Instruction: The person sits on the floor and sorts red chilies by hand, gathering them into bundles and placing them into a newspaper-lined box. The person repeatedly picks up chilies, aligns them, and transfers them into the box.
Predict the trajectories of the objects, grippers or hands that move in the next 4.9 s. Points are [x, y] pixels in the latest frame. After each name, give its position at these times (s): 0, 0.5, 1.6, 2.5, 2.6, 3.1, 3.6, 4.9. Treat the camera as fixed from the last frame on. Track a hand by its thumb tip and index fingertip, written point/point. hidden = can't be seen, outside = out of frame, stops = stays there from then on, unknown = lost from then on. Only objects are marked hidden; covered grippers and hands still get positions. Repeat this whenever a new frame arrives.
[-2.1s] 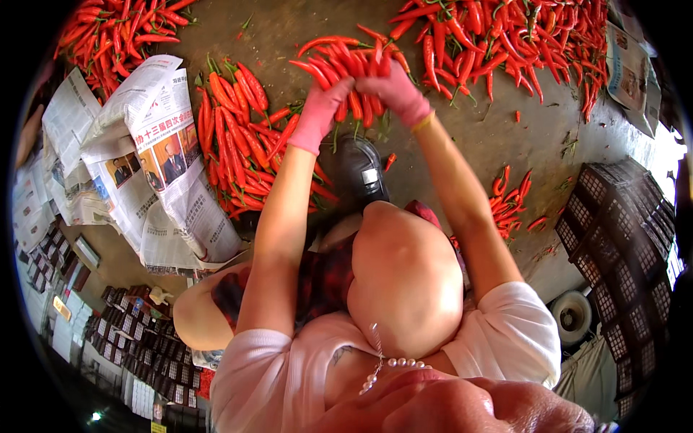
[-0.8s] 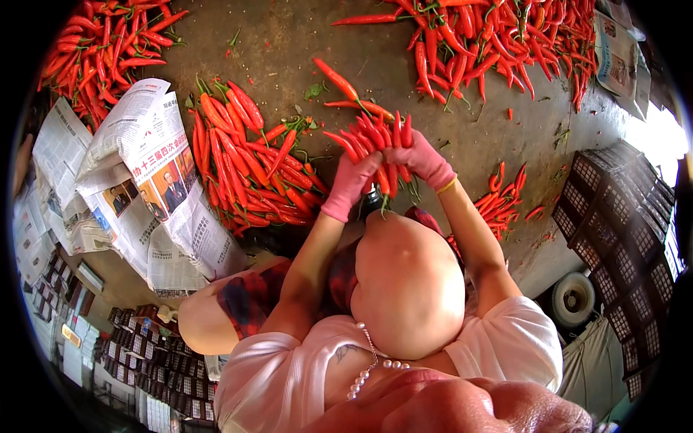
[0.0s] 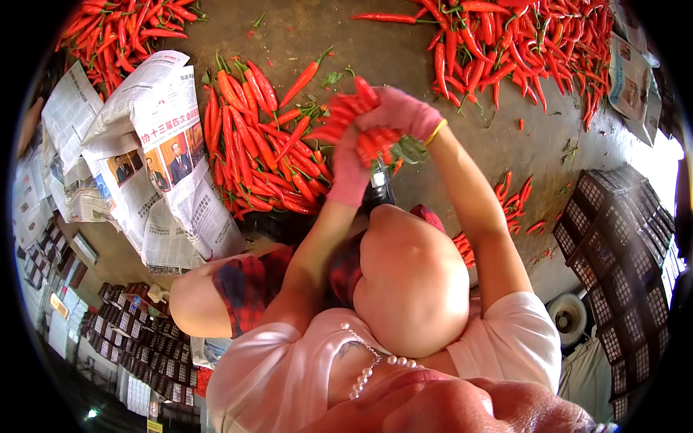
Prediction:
large bundle of red chilies: [357, 121] [382, 36] [256, 104] [396, 155] [410, 158] [451, 98] [406, 102] [329, 16]
left hand: [347, 126]/[360, 116] [362, 31]/[379, 26] [247, 111]/[253, 97] [396, 161]/[395, 146] [411, 165]/[409, 148] [453, 102]/[452, 85] [409, 115]/[407, 96] [316, 13]/[328, 6]
right hand: [358, 126]/[363, 114] [379, 28]/[383, 21] [252, 105]/[247, 92] [403, 166]/[388, 138] [421, 171]/[406, 148] [460, 111]/[447, 96] [414, 106]/[407, 89] [319, 6]/[324, 5]

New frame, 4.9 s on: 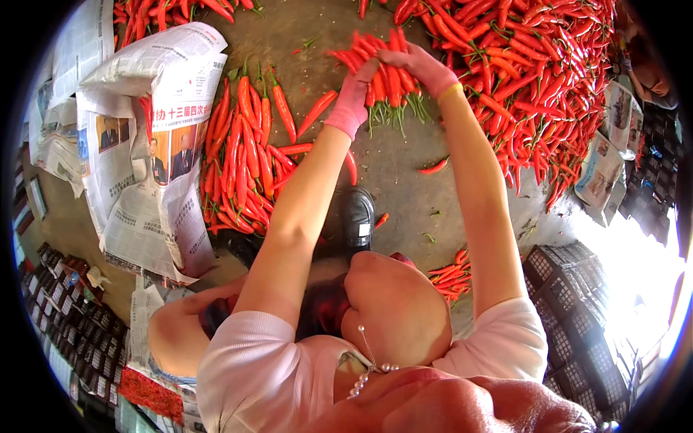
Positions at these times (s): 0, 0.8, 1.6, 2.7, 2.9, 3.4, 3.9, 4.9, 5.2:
large bundle of red chilies: [381, 67] [128, 118] [134, 123] [148, 116] [148, 115] [145, 110] [140, 113] [153, 110] [157, 97]
left hand: [373, 59]/[382, 56] [121, 102]/[125, 96] [124, 147]/[117, 145] [128, 154]/[132, 142] [129, 150]/[136, 138] [140, 142]/[133, 133] [141, 151]/[132, 140] [174, 108]/[135, 101] [168, 95]/[131, 91]
right hand: [380, 55]/[378, 53] [127, 94]/[126, 95] [129, 100]/[125, 87] [150, 96]/[139, 93] [150, 94]/[141, 92] [185, 95]/[173, 94] [172, 107]/[166, 105] [216, 111]/[211, 85] [393, 213]/[396, 198]

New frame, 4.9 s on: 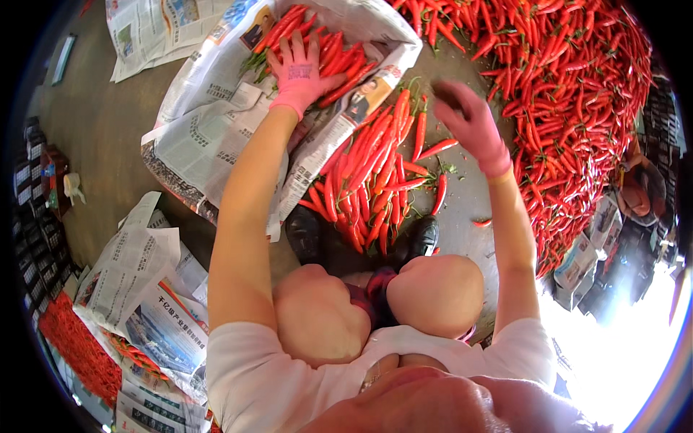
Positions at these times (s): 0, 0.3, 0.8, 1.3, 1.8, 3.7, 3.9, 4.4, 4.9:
large bundle of red chilies: [317, 54] [316, 47] [334, 44] stops
handful of red chilies: hidden hidden hidden hidden hidden [399, 165] [405, 152] [394, 174] [441, 129]
curved red chili: [440, 194] [440, 194] [440, 194] [411, 167] hidden hidden hidden hidden hidden
left hand: [336, 70]/[305, 32] [330, 54]/[292, 20] [366, 60]/[374, 31] [409, 200]/[410, 194] [512, 170]/[514, 162] [402, 153]/[401, 149] [413, 169]/[407, 167] [397, 189]/[397, 179] [438, 148]/[429, 135]
right hand: [435, 110]/[433, 89] [456, 247]/[458, 236] [465, 233]/[470, 231] [489, 220]/[501, 217] [518, 179]/[532, 181] [452, 164]/[468, 163] [446, 158]/[474, 151] [457, 227]/[458, 216] [454, 230]/[456, 222]

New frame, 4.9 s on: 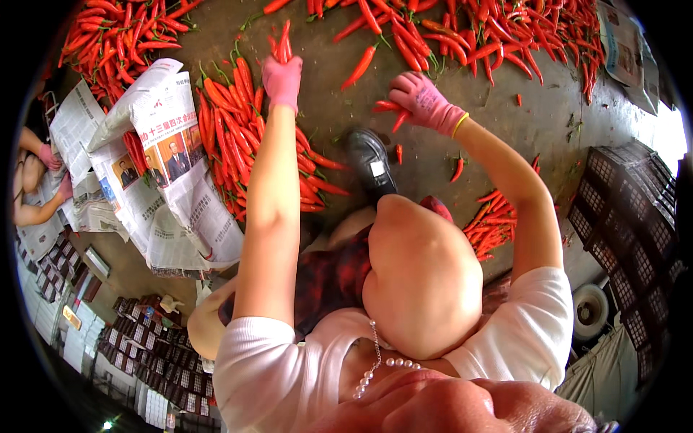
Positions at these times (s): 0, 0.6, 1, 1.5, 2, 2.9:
handful of red chilies: [281, 45] outside [262, 61] [234, 88] [231, 106] [333, 72]
small handful of red chilies: [390, 108] outside outside [322, 22] outside [396, 78]
left hand: [299, 61]/[282, 61] outside [270, 81]/[267, 66] [244, 108]/[242, 99] [242, 111]/[236, 103] [321, 80]/[327, 60]
right hand: [397, 111]/[389, 102] outside outside [326, 30]/[327, 18] outside [393, 92]/[396, 74]

